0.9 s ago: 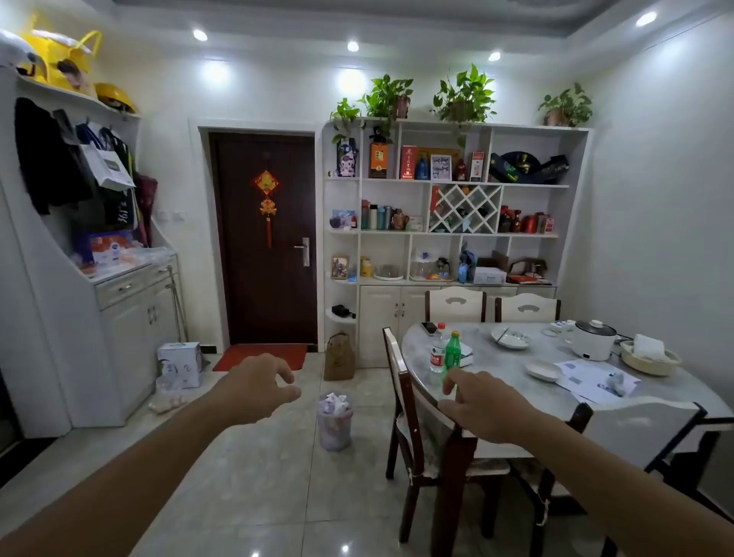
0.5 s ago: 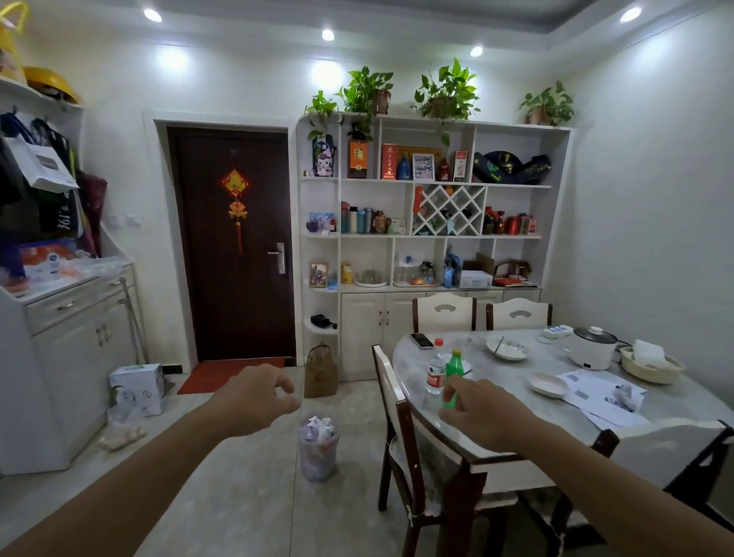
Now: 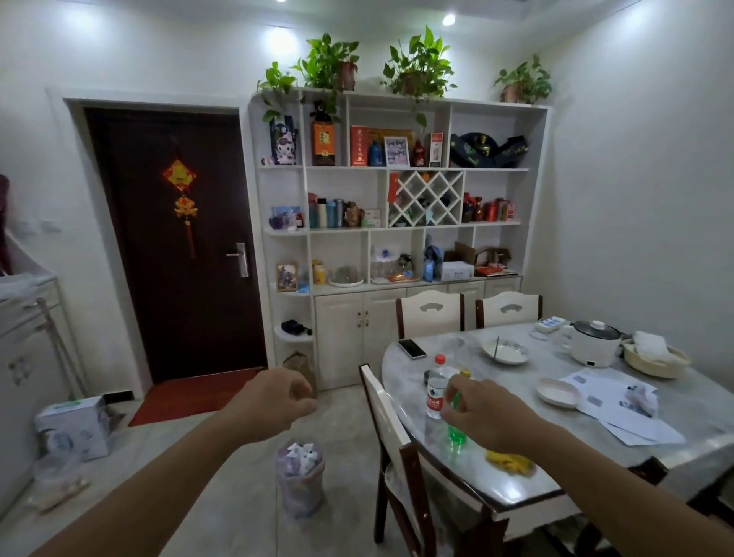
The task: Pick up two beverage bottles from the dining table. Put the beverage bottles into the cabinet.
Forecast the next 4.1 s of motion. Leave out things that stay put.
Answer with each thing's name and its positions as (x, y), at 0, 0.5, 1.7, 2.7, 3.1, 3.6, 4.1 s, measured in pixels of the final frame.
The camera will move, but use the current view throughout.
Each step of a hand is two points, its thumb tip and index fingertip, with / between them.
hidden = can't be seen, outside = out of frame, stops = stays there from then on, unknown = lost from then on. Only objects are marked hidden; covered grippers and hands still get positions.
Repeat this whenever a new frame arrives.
clear water bottle with red cap: (437, 388) (437, 388) (437, 388) (437, 385) (426, 352) (376, 311) (299, 302)
green soda bottle with yellow cap: (459, 411) (459, 411) (459, 411) (463, 404) (458, 383) (409, 327) (335, 308)
left hand: (318, 401)/(315, 395) (367, 338)/(364, 337) (422, 376)/(422, 360) (442, 389)/(441, 377) (431, 360)/(431, 343) (381, 314)/(383, 303) (305, 306)/(304, 293)
right hand: (439, 407)/(444, 401) (418, 358)/(423, 348) (445, 389)/(465, 386) (447, 397)/(460, 398) (442, 380)/(455, 379) (395, 332)/(404, 326) (323, 317)/(329, 309)

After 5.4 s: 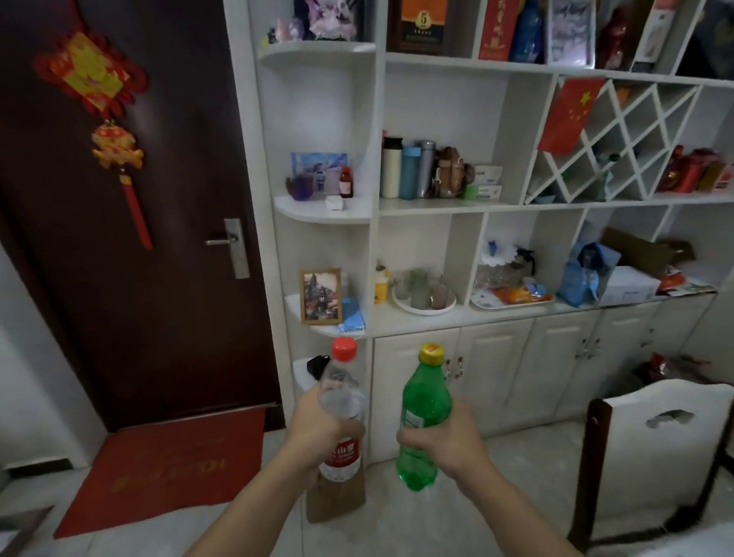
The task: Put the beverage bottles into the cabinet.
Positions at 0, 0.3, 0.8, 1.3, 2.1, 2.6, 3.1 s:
clear water bottle with red cap: (342, 411) (328, 337) (382, 294) (415, 268) (395, 271) (391, 282) (394, 286)
green soda bottle with yellow cap: (423, 418) (393, 353) (429, 301) (445, 278) (418, 276) (413, 289) (411, 289)
left hand: (365, 431)/(357, 393) (344, 355)/(342, 330) (396, 306)/(390, 290) (428, 280)/(418, 266) (405, 281)/(391, 271) (404, 289)/(392, 284) (405, 293)/(394, 283)
right hand: (400, 441)/(406, 422) (367, 362)/(379, 354) (414, 307)/(422, 304) (435, 285)/(438, 275) (412, 284)/(416, 274) (411, 295)/(411, 287) (409, 297)/(408, 283)

